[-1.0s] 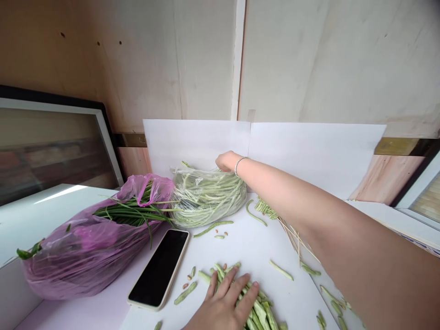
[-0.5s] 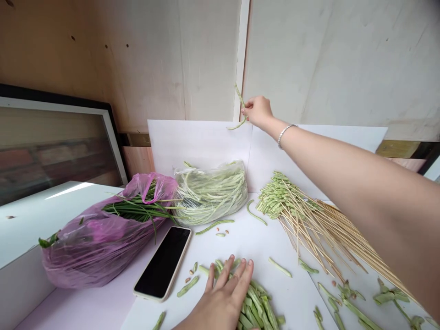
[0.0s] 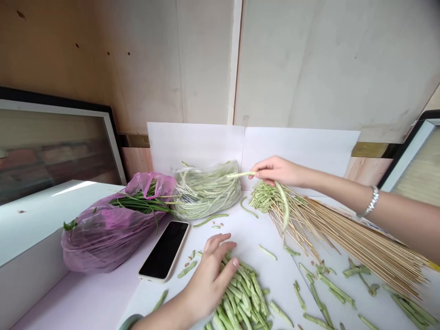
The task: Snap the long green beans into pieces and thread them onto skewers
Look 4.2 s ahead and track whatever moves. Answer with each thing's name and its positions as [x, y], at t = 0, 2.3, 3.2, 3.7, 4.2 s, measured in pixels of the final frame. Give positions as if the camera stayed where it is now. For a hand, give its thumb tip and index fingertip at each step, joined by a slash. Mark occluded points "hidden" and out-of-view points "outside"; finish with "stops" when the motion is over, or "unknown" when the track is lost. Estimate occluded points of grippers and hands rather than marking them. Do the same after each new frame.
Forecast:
long green bean: [275, 182] [284, 306] [277, 317] hidden hidden
left hand: [236, 257]/[237, 246] [273, 284]/[269, 324] outside unknown
right hand: [254, 176]/[250, 182] [303, 299]/[266, 294] [289, 308]/[280, 316] unknown

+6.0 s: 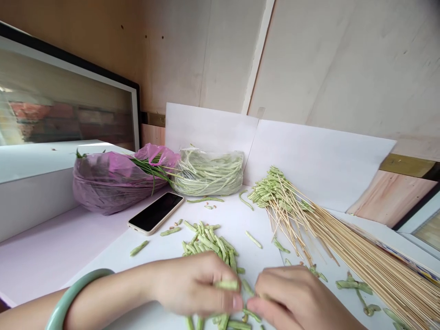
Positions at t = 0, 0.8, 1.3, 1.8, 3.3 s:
long green bean: [247, 290] [248, 276] [237, 303] [255, 284] [239, 307]
left hand: [239, 310]/[212, 308] [249, 261]/[237, 283] [236, 327]/[226, 319] [233, 321]/[218, 313] [234, 325]/[221, 317]

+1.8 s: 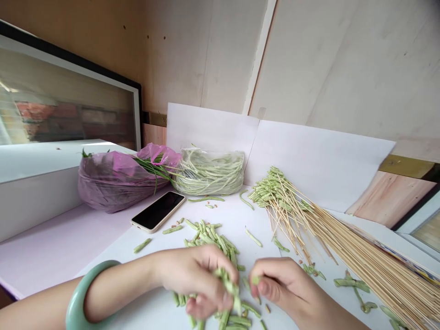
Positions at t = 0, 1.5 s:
long green bean: [256, 280] [240, 302]
right hand: [252, 282]/[261, 307] [250, 301]/[273, 325]

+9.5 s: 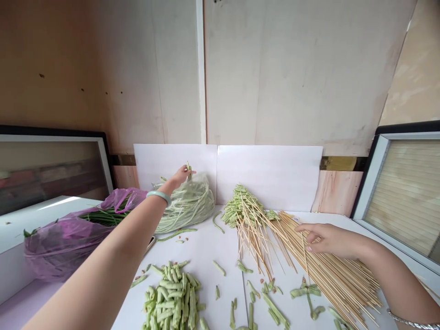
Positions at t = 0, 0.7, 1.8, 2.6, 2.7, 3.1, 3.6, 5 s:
long green bean: hidden [183, 155] [170, 270] [202, 254] [202, 253] [235, 246] [216, 250] hidden
long green bean: hidden [189, 144] [193, 221] [211, 251] stops
long green bean: hidden [192, 138] [180, 217] [171, 206] [173, 207] [179, 210] [186, 222] [186, 222]
right hand: [309, 246]/[294, 232] [293, 234]/[284, 226] [201, 223]/[201, 216] [218, 220]/[219, 220] [221, 216]/[222, 215] [232, 205]/[234, 198] [209, 224]/[214, 214] [204, 269]/[207, 274]

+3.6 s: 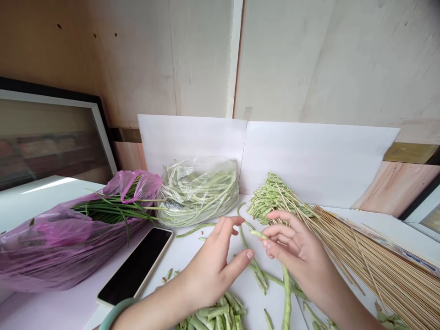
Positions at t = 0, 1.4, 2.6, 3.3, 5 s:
long green bean: [287, 282] hidden [293, 305] [291, 322] outside
right hand: [264, 236]/[266, 219] [262, 303]/[277, 322] [253, 261]/[254, 271] unknown

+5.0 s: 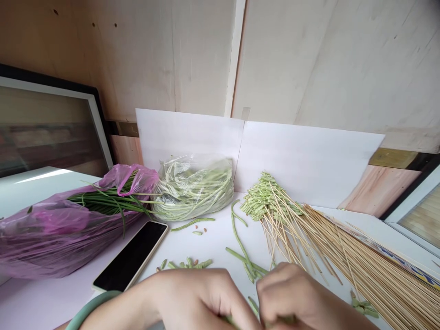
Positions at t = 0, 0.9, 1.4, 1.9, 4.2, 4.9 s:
long green bean: [275, 322] [268, 276] [261, 298] [272, 323] [275, 291] [252, 270]
left hand: outside [257, 261]/[250, 286] [260, 304]/[240, 312] [260, 312]/[229, 325] unknown
right hand: [259, 313]/[288, 328] [252, 276]/[227, 242] [243, 308]/[261, 315] [257, 305]/[278, 329] [266, 302]/[272, 318] [256, 272]/[231, 253]

